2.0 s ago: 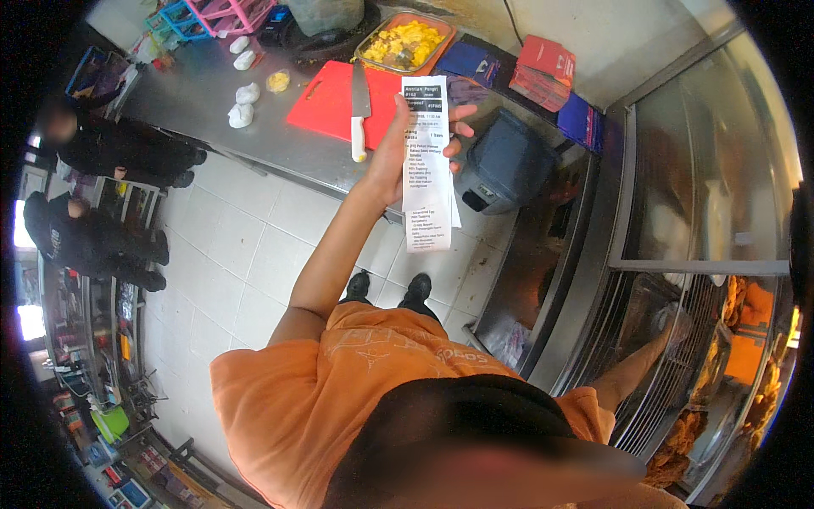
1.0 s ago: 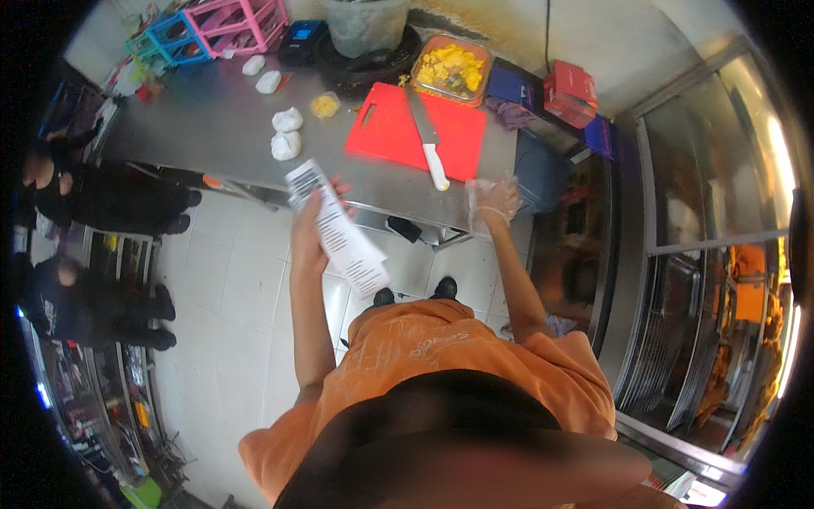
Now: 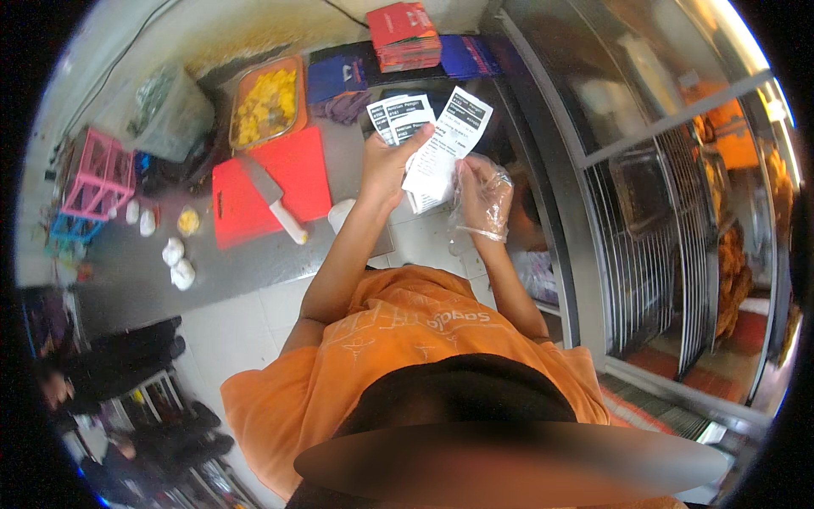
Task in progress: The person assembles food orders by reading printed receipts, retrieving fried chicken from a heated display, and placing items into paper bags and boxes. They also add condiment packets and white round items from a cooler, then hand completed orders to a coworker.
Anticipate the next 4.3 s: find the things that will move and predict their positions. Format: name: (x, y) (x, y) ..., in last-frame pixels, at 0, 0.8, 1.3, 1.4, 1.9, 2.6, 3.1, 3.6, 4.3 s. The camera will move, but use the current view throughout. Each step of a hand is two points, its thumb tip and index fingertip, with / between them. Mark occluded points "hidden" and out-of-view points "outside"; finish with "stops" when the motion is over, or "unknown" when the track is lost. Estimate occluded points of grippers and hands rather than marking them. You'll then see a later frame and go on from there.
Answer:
bunch of printed receipts: (432, 143) (404, 133) (399, 142) (390, 147) (346, 188) (382, 213) (376, 214) (371, 216) (270, 242)
left hand: (428, 128)/(426, 120) (385, 102)/(389, 98) (376, 111)/(404, 116) (380, 115)/(415, 113) (342, 156)/(359, 146) (385, 186)/(399, 170) (376, 187)/(388, 172) (374, 192)/(386, 176) (265, 225)/(271, 214)
right hand: (461, 166)/(458, 163) (438, 159)/(444, 157) (423, 159)/(425, 154) (414, 158)/(419, 152) unknown

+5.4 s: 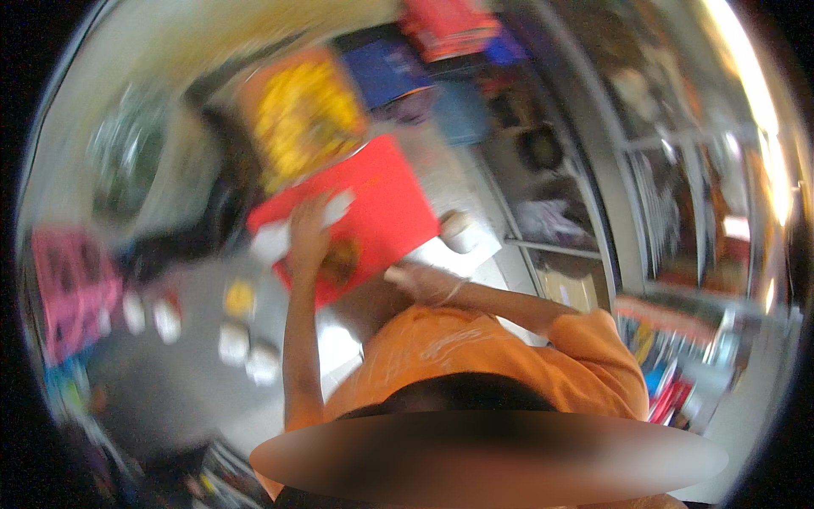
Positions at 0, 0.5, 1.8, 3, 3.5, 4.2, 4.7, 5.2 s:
bunch of printed receipts: (299, 227) (293, 216) (287, 192) hidden (563, 296) (668, 318) (685, 331) (682, 355)
white-handled knife: (379, 271) (361, 260) (384, 243) (387, 238) (502, 300) stops
left hand: (323, 221)/(330, 189) (319, 200)/(317, 182) (312, 166)/(308, 153) (223, 186)/(197, 171) (568, 301)/(564, 295) (666, 327)/(672, 332) (679, 338)/(681, 342) (678, 363)/(679, 364)
right hand: (401, 284)/(389, 273) (375, 278)/(376, 272) (401, 250)/(402, 245) (376, 236)/(370, 225) (508, 328)/(508, 321) (614, 375)/(613, 372) (664, 377)/(668, 375) (672, 369)/(676, 366)

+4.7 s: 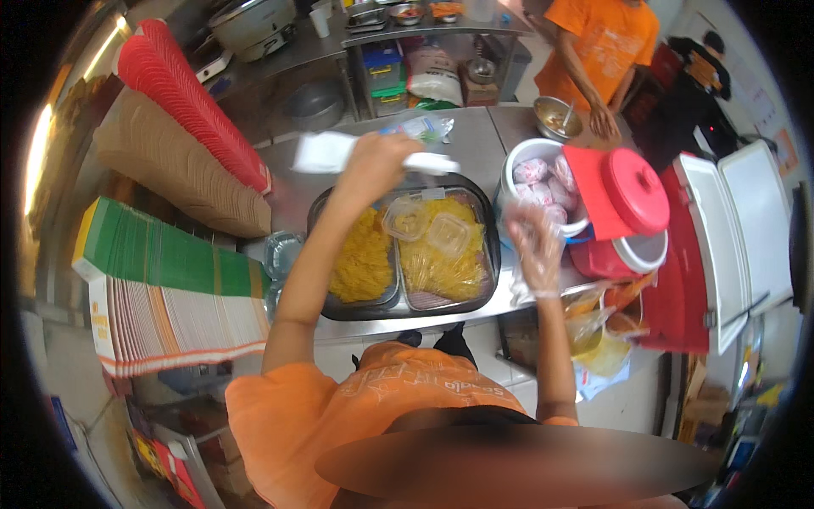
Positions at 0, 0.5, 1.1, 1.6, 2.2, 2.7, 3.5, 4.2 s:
bunch of printed receipts: (371, 154) (516, 108) (497, 96) (398, 122) (253, 377) outside outside outside
white-handled knife: (171, 487) (171, 487) (171, 487) (171, 487) (171, 487) (171, 487) (171, 474) (176, 462)
left hand: (399, 166)/(416, 154) (540, 120)/(546, 116) (527, 92)/(526, 72) (353, 75)/(400, 69) (177, 376)/(225, 319) outside outside (178, 506)/(182, 496)
right hand: (510, 229)/(517, 206) (561, 135)/(560, 117) (573, 91)/(574, 94) (565, 95)/(570, 94) (537, 61)/(542, 53) (191, 379)/(175, 369) (161, 450)/(152, 446) (152, 377)/(151, 363)

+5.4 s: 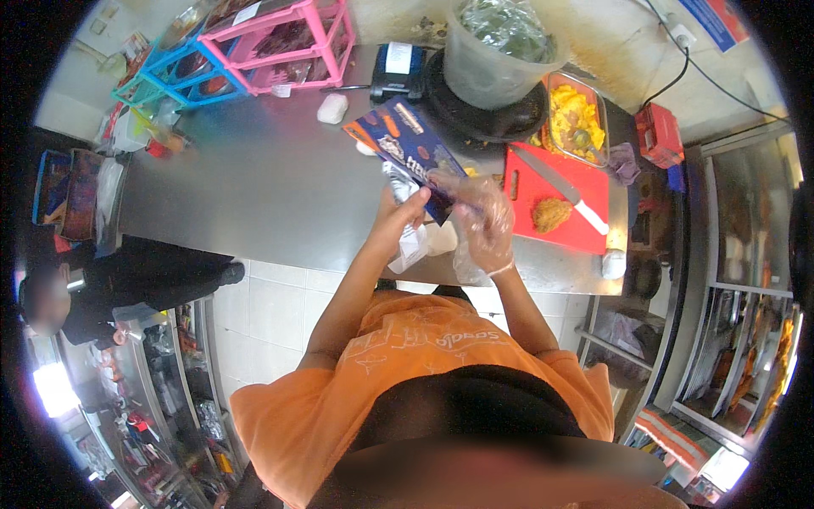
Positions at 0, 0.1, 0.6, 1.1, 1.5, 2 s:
bunch of printed receipts: (407, 219) (372, 222) (304, 246) (305, 245) (306, 244) (283, 214)
white wrapped rice ball: (440, 237) (440, 237) (440, 237) (394, 241) (320, 223) hidden
blue paper food box: (407, 153) (406, 161) (354, 240) (347, 216) (344, 209) (324, 206)
left hand: (424, 193)/(420, 177) (379, 192)/(379, 179) (322, 231)/(316, 212) (311, 222)/(306, 217) (305, 219)/(307, 215) (232, 187)/(273, 156)
right hand: (462, 205)/(463, 183) (454, 187)/(456, 173) (385, 242)/(385, 238) (385, 249)/(392, 222) (330, 237)/(333, 222) (534, 215)/(551, 189)

